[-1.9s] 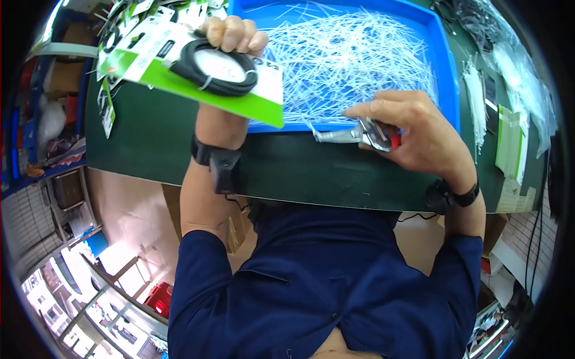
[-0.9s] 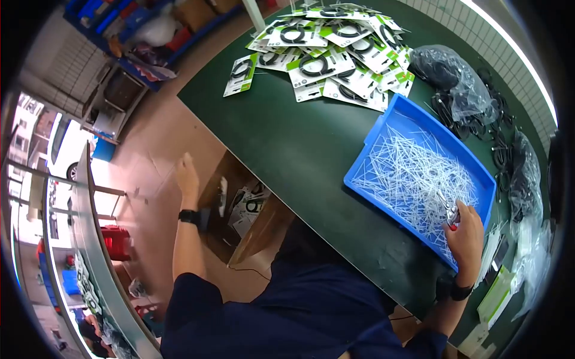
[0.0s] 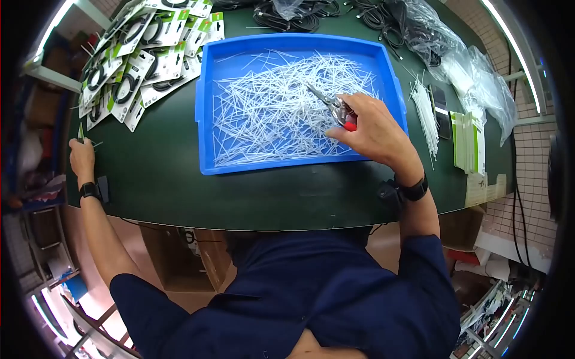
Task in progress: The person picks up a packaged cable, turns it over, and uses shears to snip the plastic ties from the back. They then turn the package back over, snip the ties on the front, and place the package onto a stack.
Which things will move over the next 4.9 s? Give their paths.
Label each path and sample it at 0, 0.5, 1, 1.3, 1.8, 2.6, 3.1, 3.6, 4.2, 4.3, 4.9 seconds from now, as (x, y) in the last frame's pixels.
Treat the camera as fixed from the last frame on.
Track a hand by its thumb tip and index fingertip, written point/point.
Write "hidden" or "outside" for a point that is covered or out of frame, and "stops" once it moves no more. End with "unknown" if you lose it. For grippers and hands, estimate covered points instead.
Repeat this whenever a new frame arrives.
red-handled metal shears: (336, 108) (343, 104) (342, 100) (332, 109) (329, 110) (321, 111) (317, 120) (304, 132) (306, 134) (309, 131) (328, 104)
black cable on green-white card: (81, 134) (145, 117) (275, 93) (271, 97) (272, 96) (275, 101) (277, 113) (277, 112) (280, 110) (284, 112) (299, 118)
left hand: (85, 137)/(76, 141) (108, 100)/(118, 91) (250, 50)/(266, 50) (246, 59)/(261, 56) (248, 65)/(257, 61) (254, 76)/(266, 70) (257, 79)/(264, 73) (258, 78)/(266, 72) (261, 83)/(266, 76) (265, 82)/(272, 77) (290, 79)/(302, 78)
right hand: (335, 128)/(339, 96) (329, 125)/(324, 92) (339, 123)/(347, 79) (331, 135)/(341, 82) (328, 139)/(338, 85) (319, 136)/(329, 87) (315, 143)/(324, 101) (307, 161)/(308, 111) (309, 160)/(313, 111) (312, 158)/(317, 108) (326, 131)/(338, 85)

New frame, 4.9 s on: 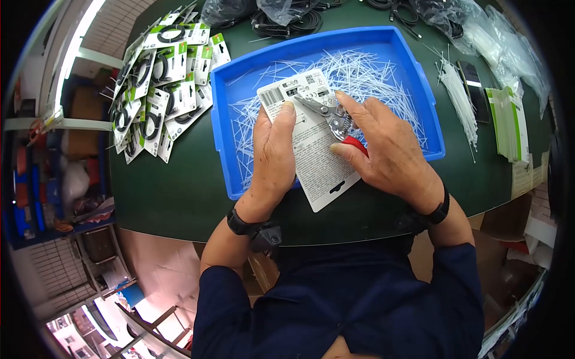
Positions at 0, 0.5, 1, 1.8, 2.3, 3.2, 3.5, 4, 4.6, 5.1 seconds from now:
red-handled metal shears: (336, 118) (341, 123) (337, 130) (326, 134) (274, 145) (314, 136) (321, 102) (378, 93) (362, 110) (367, 106)
black cable on green-white card: (310, 137) (314, 143) (311, 152) (220, 151) (210, 161) (214, 166) (266, 169) (285, 169) (179, 260) hidden
left hand: (286, 103)/(303, 95) (292, 105)/(308, 93) (293, 116)/(304, 102) (216, 101)/(240, 121) (191, 108)/(232, 130) (210, 101)/(255, 134) (282, 111)/(322, 122) (247, 110)/(288, 112) (134, 244)/(148, 234) (163, 128)/(142, 123)
right hand: (339, 148)/(343, 94) (344, 150)/(345, 97) (342, 157)/(344, 105) (332, 168)/(325, 109) (296, 177)/(275, 122) (315, 172)/(302, 124) (292, 144)/(303, 109) (326, 129)/(333, 105) (352, 134)/(342, 105) (355, 130)/(347, 106)

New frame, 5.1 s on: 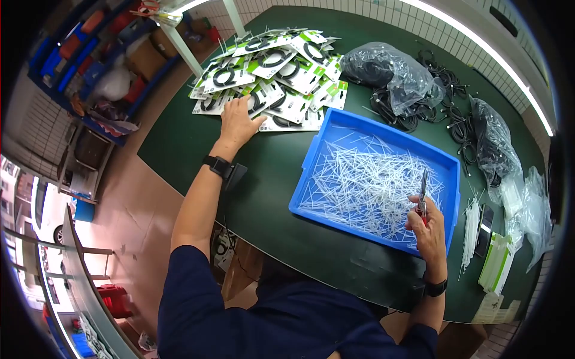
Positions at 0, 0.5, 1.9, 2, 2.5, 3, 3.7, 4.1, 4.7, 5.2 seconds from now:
red-handled metal shears: (422, 205) (415, 208) (402, 204) (400, 206) (392, 231) (391, 226) (385, 229) (381, 223) (380, 217) (436, 200)
black cable on green-white card: (261, 96) (250, 86) (373, 173) (372, 175) (363, 175) (363, 176) (362, 178) (365, 181) (371, 183) (379, 148)
left hand: (260, 115)/(247, 96) (250, 104)/(237, 89) (377, 168)/(381, 157) (378, 169)/(382, 157) (363, 158)/(368, 151) (361, 159)/(367, 152) (358, 162)/(365, 155) (363, 167)/(370, 161) (369, 171)/(375, 163) (376, 144)/(379, 139)
right hand: (409, 215)/(409, 198) (405, 222)/(416, 193) (395, 224)/(416, 193) (393, 225)/(414, 194) (392, 250)/(404, 217) (388, 246)/(402, 213) (383, 249)/(397, 218) (378, 244)/(394, 210) (377, 235)/(393, 205) (420, 225)/(441, 190)

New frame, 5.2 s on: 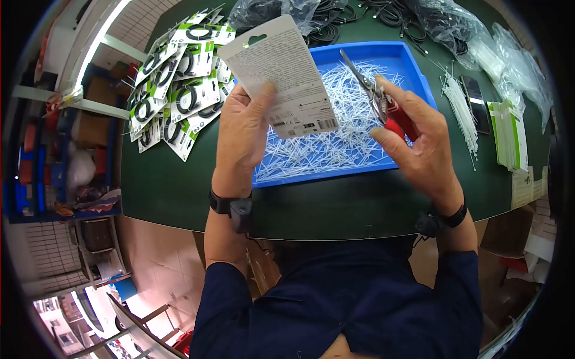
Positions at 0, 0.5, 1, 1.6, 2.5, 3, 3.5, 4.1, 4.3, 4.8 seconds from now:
red-handled metal shears: (377, 97) (300, 155) (303, 156) (328, 133) (331, 179) (348, 154) (362, 121) (368, 120) (374, 119) (359, 118)
black cable on green-white card: (283, 79) (205, 134) (214, 135) (241, 140) (267, 147) (161, 200) hidden hidden hidden hidden
left hand: (265, 80)/(272, 72) (211, 82)/(225, 115) (223, 85)/(235, 123) (242, 95)/(250, 121) (271, 115)/(280, 132) (145, 164)/(165, 186) (126, 223)/(141, 219) (195, 117)/(188, 90) (194, 118)/(186, 93) (184, 88)/(192, 78)
right hand: (375, 136)/(377, 81) (324, 178)/(304, 137) (328, 174)/(301, 137) (317, 154)/(310, 125) (302, 167)/(308, 155) (339, 157)/(335, 148) (353, 139)/(345, 105) (362, 143)/(359, 103) (364, 140)/(361, 104) (362, 147)/(355, 99)

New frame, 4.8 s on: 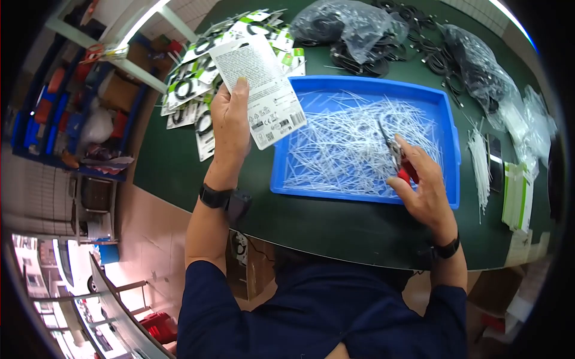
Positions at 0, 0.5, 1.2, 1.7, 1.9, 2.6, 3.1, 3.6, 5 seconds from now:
red-handled metal shears: (396, 154) (394, 150) (385, 160) (381, 182) (378, 179) (373, 187) (366, 169) (375, 171) (334, 180)
black cable on green-white card: (259, 92) (353, 119) (352, 139) (341, 136) (339, 136) (338, 136) (346, 136) (355, 137) (259, 138)
left hand: (246, 81)/(253, 73) (337, 112)/(345, 99) (343, 124)/(352, 114) (327, 115)/(339, 110) stops
right hand: (392, 181)/(397, 137) (390, 176)/(405, 133) (385, 184)/(394, 146) (386, 206)/(389, 166) (383, 202)/(385, 163) (376, 206)/(380, 167) (367, 193)/(372, 151) (376, 193)/(384, 153) (352, 203)/(338, 162)

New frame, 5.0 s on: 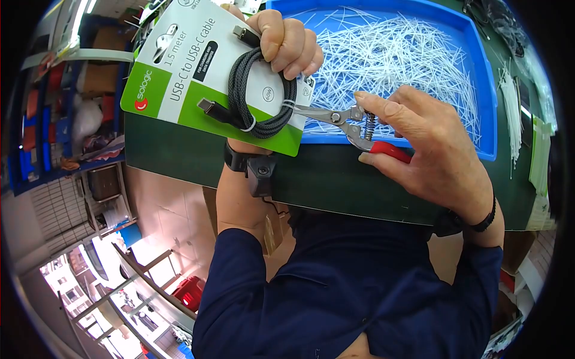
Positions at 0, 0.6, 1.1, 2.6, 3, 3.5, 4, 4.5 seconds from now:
red-handled metal shears: (352, 124) (366, 108) (373, 99) (432, 87) (422, 73) (427, 78) (416, 72) (411, 74)
black cable on green-white card: (225, 79) (225, 84) (300, 93) hidden hidden hidden hidden hidden
black cable on green-white card: hidden hidden hidden (184, 78) (165, 73) (216, 74) (346, 59) (362, 79)
left hand: (230, 5)/(259, 58) (204, 27)/(249, 56) (302, 42)/(310, 69) (180, 82)/(164, 81) (179, 82)/(167, 74) (171, 59)/(181, 49) (303, 7)/(333, 7) (336, 26)/(362, 30)
right hand: (379, 154)/(358, 97) (379, 135)/(365, 86) (346, 122)/(367, 84) (411, 104)/(413, 59) (418, 109)/(430, 80) (421, 109)/(426, 55) (421, 111)/(428, 50) (416, 108)/(420, 50)

